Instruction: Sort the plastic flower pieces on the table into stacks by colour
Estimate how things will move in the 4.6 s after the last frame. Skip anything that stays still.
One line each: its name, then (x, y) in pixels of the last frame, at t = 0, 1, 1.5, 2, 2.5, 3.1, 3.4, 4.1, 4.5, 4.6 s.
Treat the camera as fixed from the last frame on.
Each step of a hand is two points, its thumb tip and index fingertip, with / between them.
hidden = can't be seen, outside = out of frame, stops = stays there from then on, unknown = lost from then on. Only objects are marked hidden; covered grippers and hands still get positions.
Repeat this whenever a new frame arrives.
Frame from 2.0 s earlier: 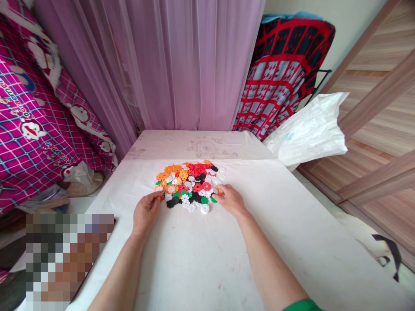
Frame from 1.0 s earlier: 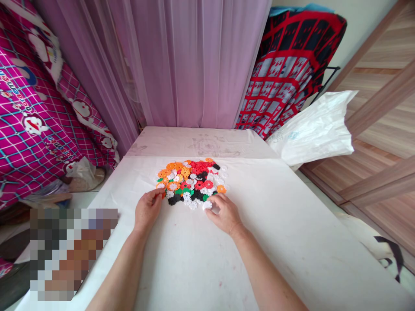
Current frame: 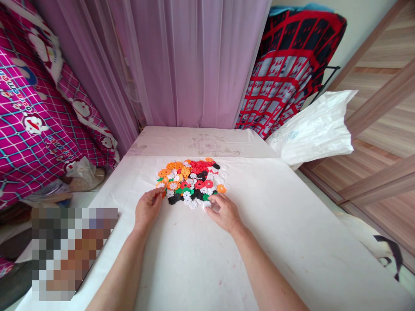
red flower piece: (208, 184) (208, 184) (208, 184) (208, 184) (209, 184) (223, 183) (227, 185) (230, 184) stops
right hand: (209, 206)/(208, 201) (228, 191)/(228, 188) (211, 207)/(210, 203) (211, 206)/(210, 201) (212, 196)/(204, 191) (214, 196)/(208, 191) (222, 193)/(218, 192) (213, 200)/(214, 195) (208, 207)/(208, 202) (208, 207)/(208, 202)

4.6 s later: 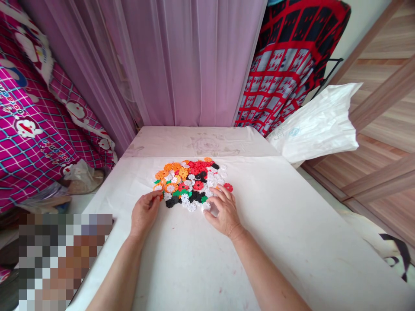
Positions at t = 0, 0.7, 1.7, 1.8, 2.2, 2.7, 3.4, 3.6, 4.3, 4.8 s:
right hand: (207, 210)/(207, 204) (226, 195)/(221, 189) (222, 195)/(223, 192) (221, 194)/(223, 191) (223, 196)/(227, 192) (221, 194)/(223, 191) (221, 194)/(222, 191) (221, 194)/(222, 191) (207, 207)/(208, 204) (205, 209)/(204, 201)

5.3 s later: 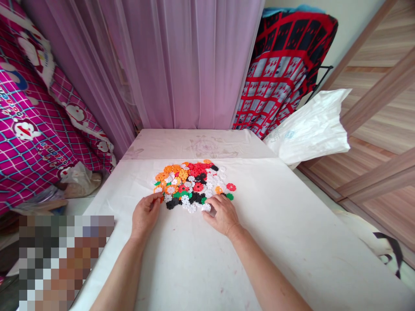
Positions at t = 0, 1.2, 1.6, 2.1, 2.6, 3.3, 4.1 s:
right hand: (204, 211)/(204, 205) (221, 190)/(223, 189) (216, 198)/(216, 193) (208, 210)/(207, 204) (232, 195)/(230, 195) (229, 194)/(226, 187) (224, 195)/(224, 192)

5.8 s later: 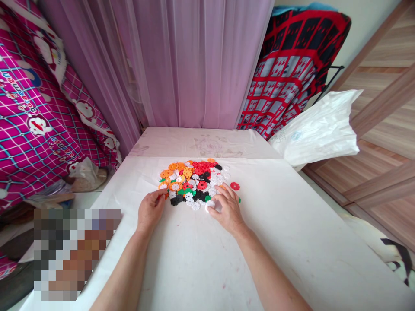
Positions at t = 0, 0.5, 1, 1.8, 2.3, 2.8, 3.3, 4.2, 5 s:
right hand: (211, 206)/(212, 202) (231, 194)/(227, 191) (238, 192)/(235, 187) (235, 191)/(236, 190) (213, 205)/(211, 201) (218, 198)/(214, 198) (215, 199)/(210, 195) (218, 197)/(217, 191) (220, 197)/(221, 195)

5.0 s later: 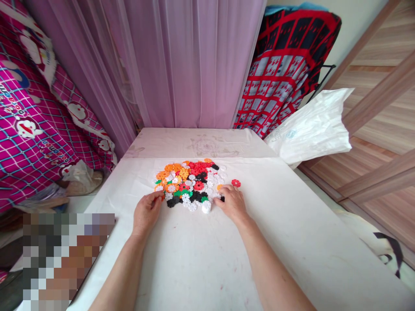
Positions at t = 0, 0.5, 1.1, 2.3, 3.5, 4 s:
green flower piece: (204, 199) (204, 199) (204, 199) (204, 199) (209, 200) (222, 202)
right hand: (216, 198)/(218, 195) (207, 205)/(207, 201) (207, 210)/(204, 204) (211, 205)/(210, 200) (218, 200)/(205, 199) (217, 206)/(208, 195)

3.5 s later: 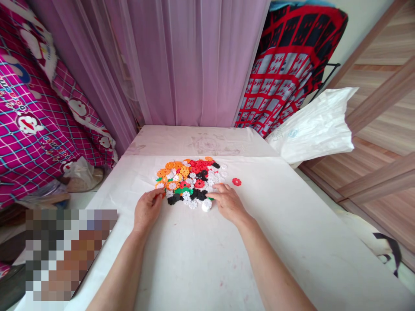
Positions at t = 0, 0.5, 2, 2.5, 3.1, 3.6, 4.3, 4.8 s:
stack of white flower pieces: (206, 205) (206, 205) (205, 205) (205, 205) (207, 204) (208, 203) (207, 202) (221, 194)
green flower piece: (210, 198) (222, 200) (226, 198) stops
right hand: (219, 199)/(206, 197) (218, 204)/(208, 193) (200, 206)/(205, 198) (204, 208)/(206, 199) (206, 209)/(208, 199) (209, 209)/(210, 205) (209, 207)/(210, 205) (221, 200)/(224, 198)

